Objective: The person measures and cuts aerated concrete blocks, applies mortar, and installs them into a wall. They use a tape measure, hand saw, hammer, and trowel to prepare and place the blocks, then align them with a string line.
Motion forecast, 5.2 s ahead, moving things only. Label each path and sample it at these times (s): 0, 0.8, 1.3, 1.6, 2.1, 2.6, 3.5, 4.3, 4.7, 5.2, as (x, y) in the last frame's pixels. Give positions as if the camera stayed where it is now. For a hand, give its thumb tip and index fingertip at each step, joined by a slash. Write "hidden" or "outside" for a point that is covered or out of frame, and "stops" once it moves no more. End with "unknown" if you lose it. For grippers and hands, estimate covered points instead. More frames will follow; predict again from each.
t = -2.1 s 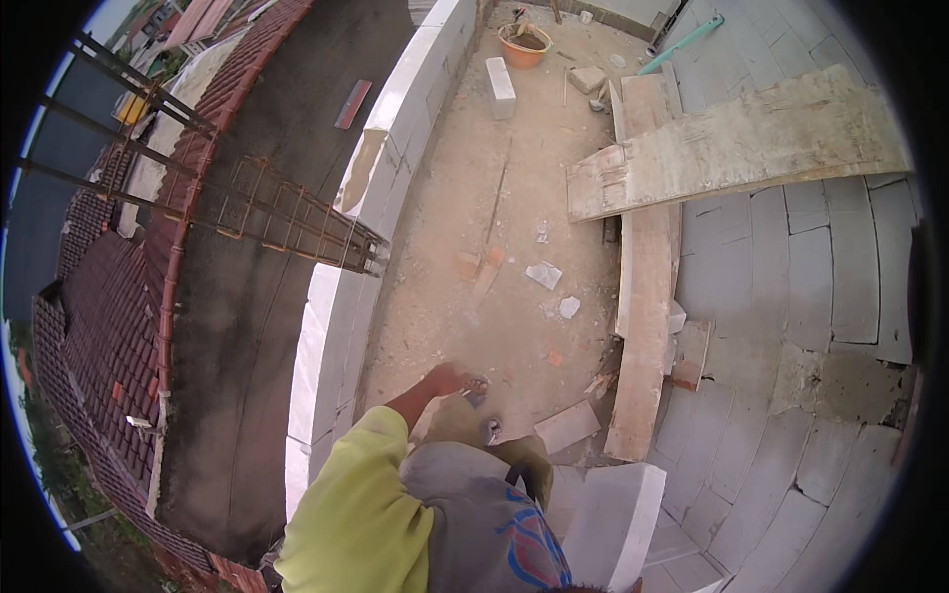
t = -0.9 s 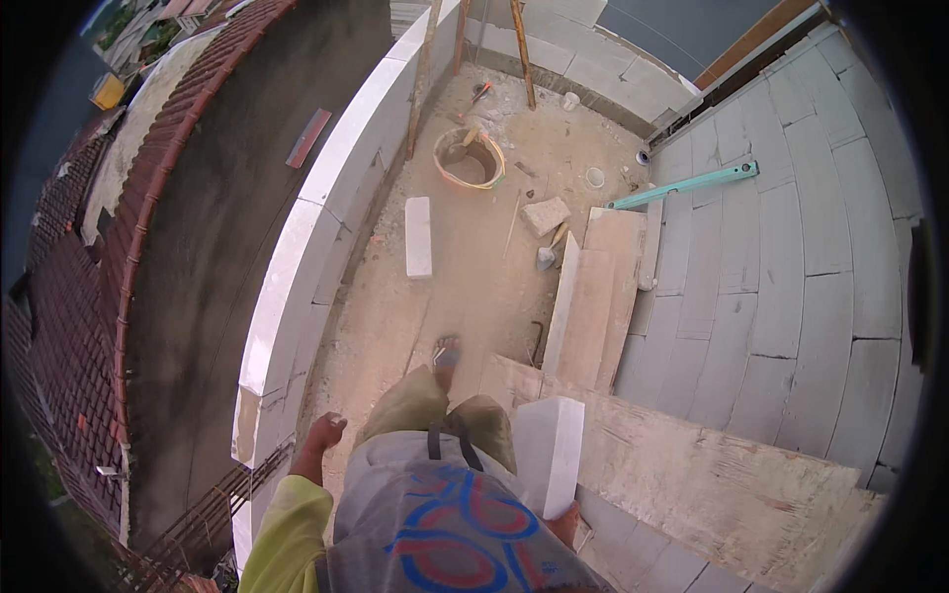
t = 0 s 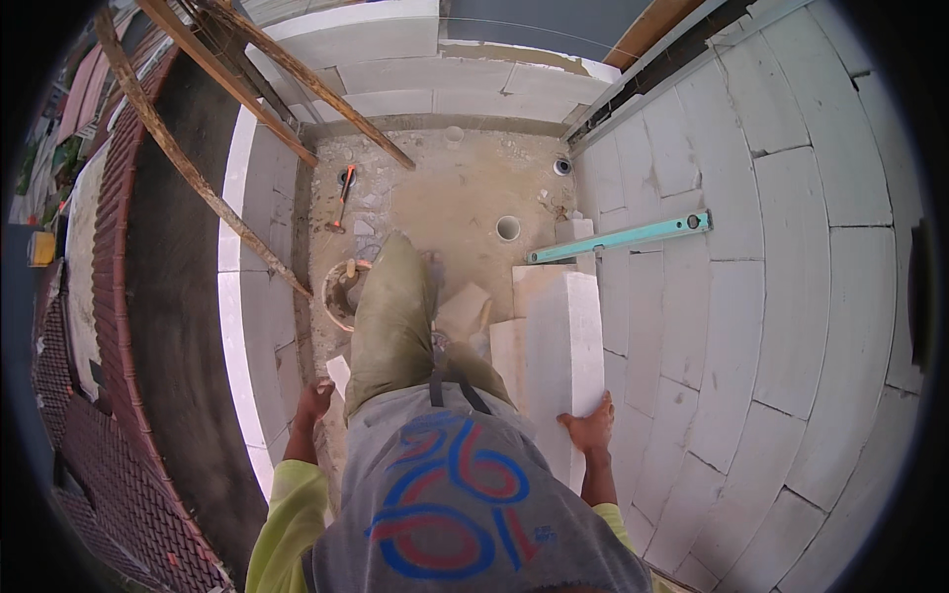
large white aerated concrete block: (566, 368) outside outside outside (520, 7) (508, 33) (500, 37) (502, 35) (508, 38) (510, 41)
left hand: (333, 383)/(328, 377) outside outside outside/(470, 9) outside/(480, 29) (482, 194)/(465, 225) (481, 217)/(458, 239) (507, 229)/(484, 239) (465, 209)/(446, 229) (477, 120)/(449, 117)
right hand: (563, 419)/(611, 391) (587, 14)/outside outside (575, 3)/outside (570, 25)/outside (553, 42)/(534, 15) (543, 49)/(512, 28) (541, 51)/(508, 33) (583, 55)/(547, 28) (592, 57)/(554, 34)

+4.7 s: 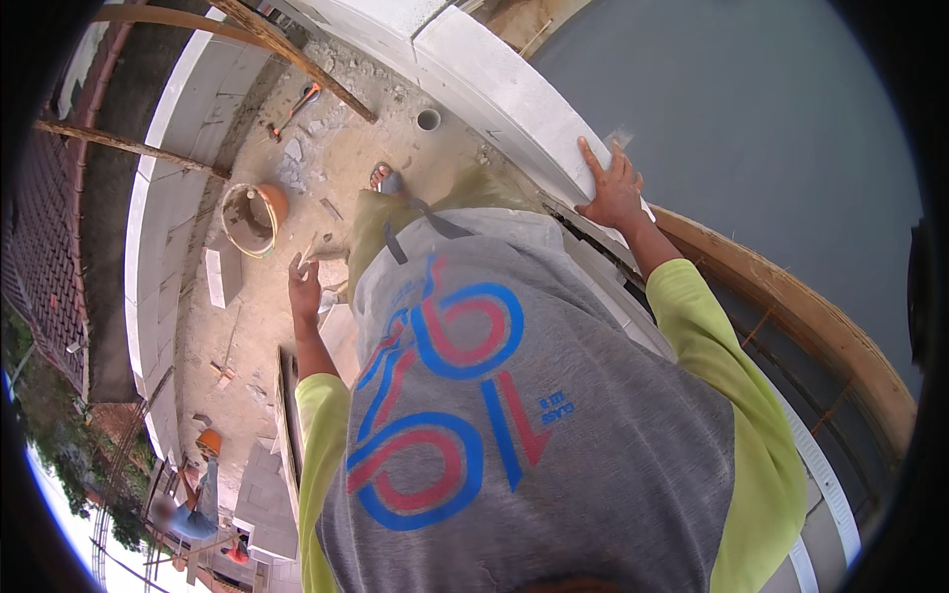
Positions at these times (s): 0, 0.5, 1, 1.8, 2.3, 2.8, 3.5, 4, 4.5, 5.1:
large white aerated concrete block: (515, 107) (516, 110) (528, 113) (520, 115) (510, 109) (542, 114) stops
hammer with orange and black handle: (294, 113) (294, 113) (294, 113) (294, 113) (294, 113) (294, 113) (294, 113) (295, 117) (327, 170) (613, 224)
left hand: (316, 259)/(301, 254) (370, 196)/(347, 171) (411, 44)/(446, 8) (410, 42)/(443, 13) (405, 43)/(449, 15) (344, 211)/(332, 209) (288, 171)/(290, 176) (298, 122)/(294, 115) (351, 192)/(349, 186) (560, 91)/(551, 77)
right hand: (583, 197)/(576, 135) (594, 206)/(581, 145) (598, 202)/(581, 143) (597, 206)/(581, 146) (596, 205)/(585, 146) (572, 179)/(586, 123) (514, 29)/(544, 15) (482, 48)/(531, 22) (373, 194)/(379, 163) (585, 265)/(586, 270)

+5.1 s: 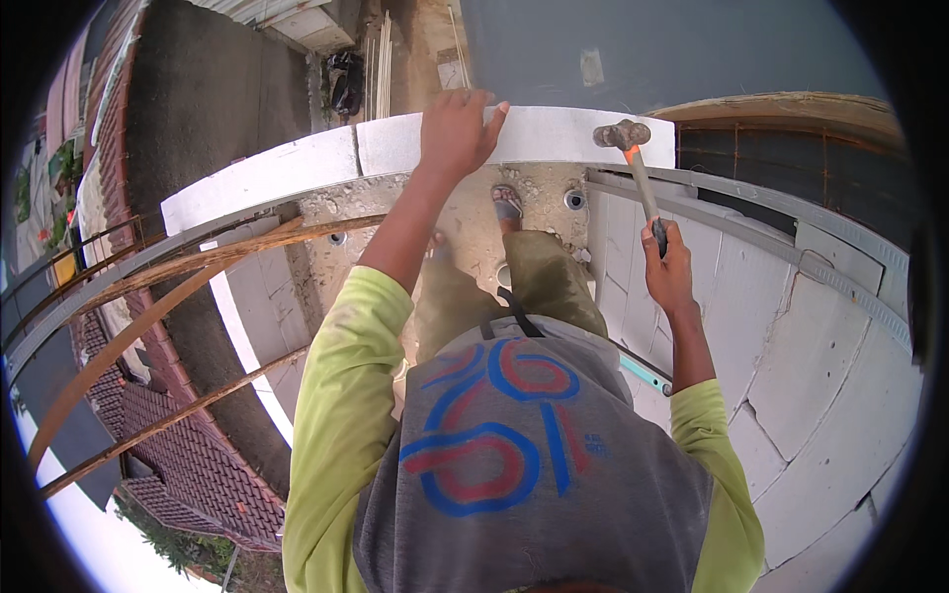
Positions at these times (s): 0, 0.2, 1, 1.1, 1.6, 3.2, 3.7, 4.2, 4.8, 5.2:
hammer with orange and black handle: (642, 184) (681, 170) (611, 178) (584, 174) (435, 161) (556, 270) (390, 224) (342, 177) (460, 247) (637, 238)
left hand: (505, 112)/(487, 104) (504, 110)/(476, 110) (494, 110)/(475, 100) (458, 113)/(445, 95) (384, 117)/(385, 95) (308, 195)/(282, 165) (280, 204)/(264, 186) unknown
right hand: (648, 232)/(653, 231) (663, 214)/(665, 210) (610, 215)/(614, 215) (594, 214)/(599, 209) (469, 188)/(487, 179) (552, 292)/(563, 285) (437, 252)/(440, 215) (384, 201)/(376, 167) (483, 271)/(492, 240) (610, 267)/(637, 243)

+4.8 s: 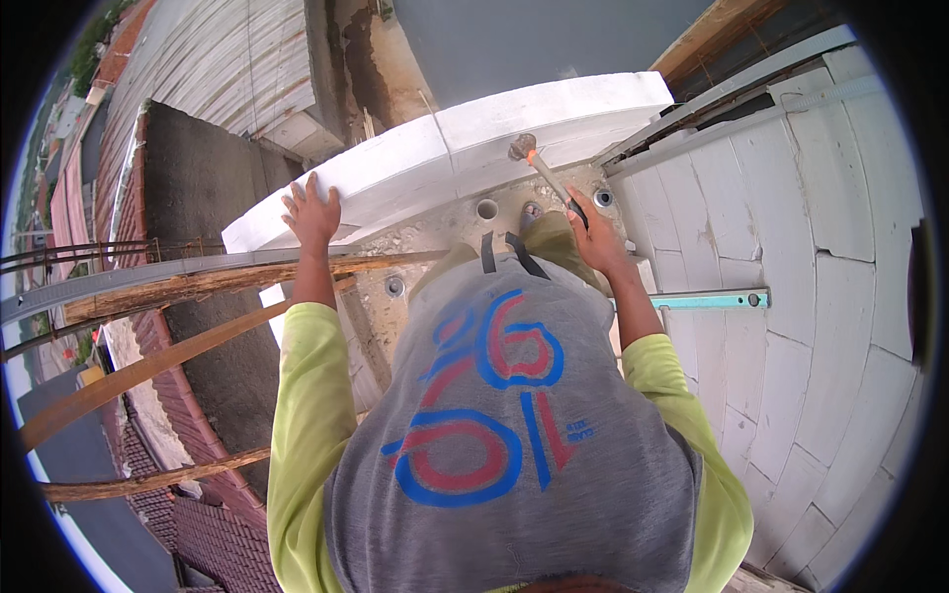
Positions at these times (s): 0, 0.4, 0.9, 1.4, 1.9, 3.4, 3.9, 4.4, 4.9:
hammer with orange and black handle: (552, 181) (700, 96) (539, 75) (455, 101) (441, 104) (427, 120) (439, 133) (540, 152) (615, 235)
left hand: (333, 187)/(311, 173) (509, 116)/(500, 86) (383, 133)/(376, 128) (386, 133)/(379, 134) (389, 131)/(383, 137) (385, 136)/(383, 152) (385, 135)/(382, 156) (382, 133)/(378, 148) (389, 132)/(378, 138)
right hand: (572, 211)/(570, 183) (668, 157)/(675, 135) (554, 156)/(539, 124) (505, 166)/(483, 137) (505, 168)/(480, 139) (508, 167)/(488, 142) (507, 179)/(484, 156) (577, 202)/(575, 175) (621, 272)/(630, 253)

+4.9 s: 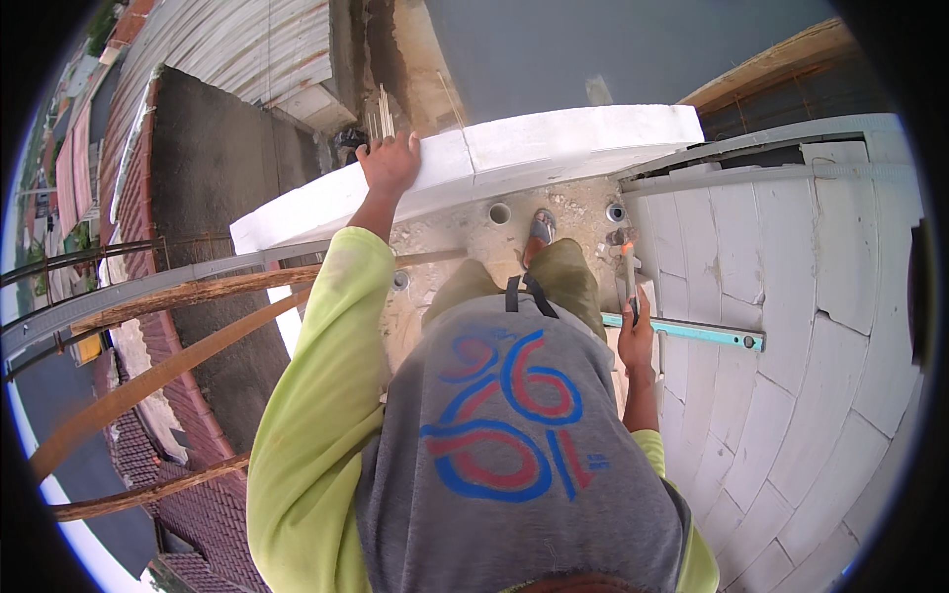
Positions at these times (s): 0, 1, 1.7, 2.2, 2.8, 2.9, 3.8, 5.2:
hammer with orange and black handle: (630, 279) (677, 170) (636, 247) (627, 256) (502, 289) (487, 299) (446, 322) (446, 322)
left hand: (414, 138)/(401, 141) (596, 133)/(580, 110) (592, 137)/(584, 111) (518, 327)/(507, 312) (557, 409)/(561, 409) (567, 409)/(570, 409) (500, 367)/(492, 361) (600, 297)/(590, 307)
right hand: (629, 306)/(640, 287) (695, 194)/(703, 175) (668, 248)/(672, 252) (655, 261)/(657, 255) (508, 298)/(504, 285) (488, 307)/(483, 294) (613, 345)/(591, 321) (638, 299)/(623, 296)

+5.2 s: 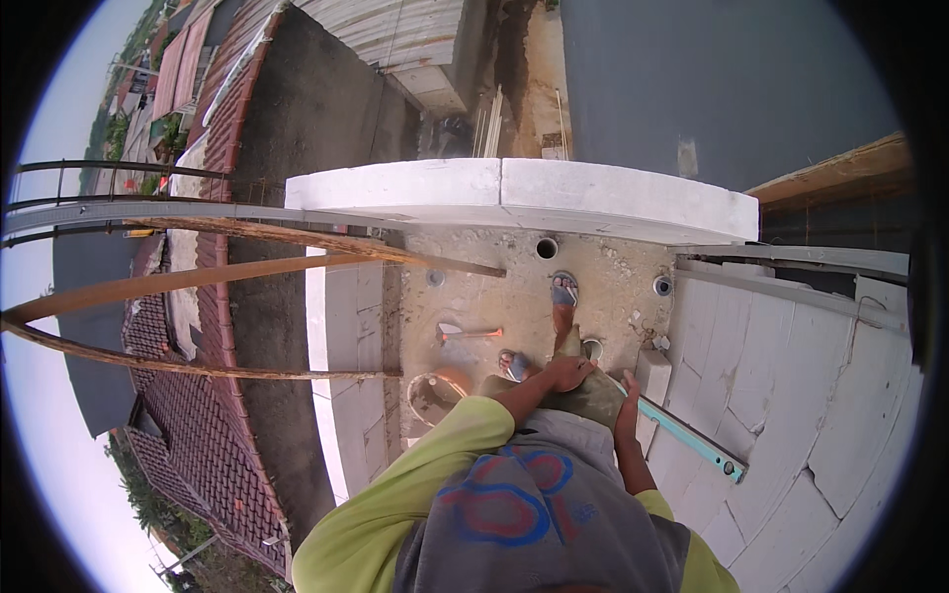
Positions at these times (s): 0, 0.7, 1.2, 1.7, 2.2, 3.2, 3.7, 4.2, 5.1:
teal tape measure with yellow blade: hidden (694, 350) (607, 295) (533, 241) (607, 201) (626, 190) (623, 188) (611, 213) (498, 491)
left hand: (597, 364)/(587, 370) (664, 333)/(660, 321) (603, 308)/(629, 266) (514, 249)/(506, 251) (589, 211)/(580, 215) (607, 202)/(594, 204) (607, 199)/(596, 201) (607, 220)/(595, 224) (502, 480)/(506, 474)
right hand: (633, 381)/(623, 371) (704, 351)/(697, 345) (607, 297)/(607, 294) (724, 252)/(720, 250) (723, 224)/(712, 226) (732, 221)/(724, 229) (731, 221)/(723, 230) (736, 226)/(731, 230) (432, 407)/(430, 400)

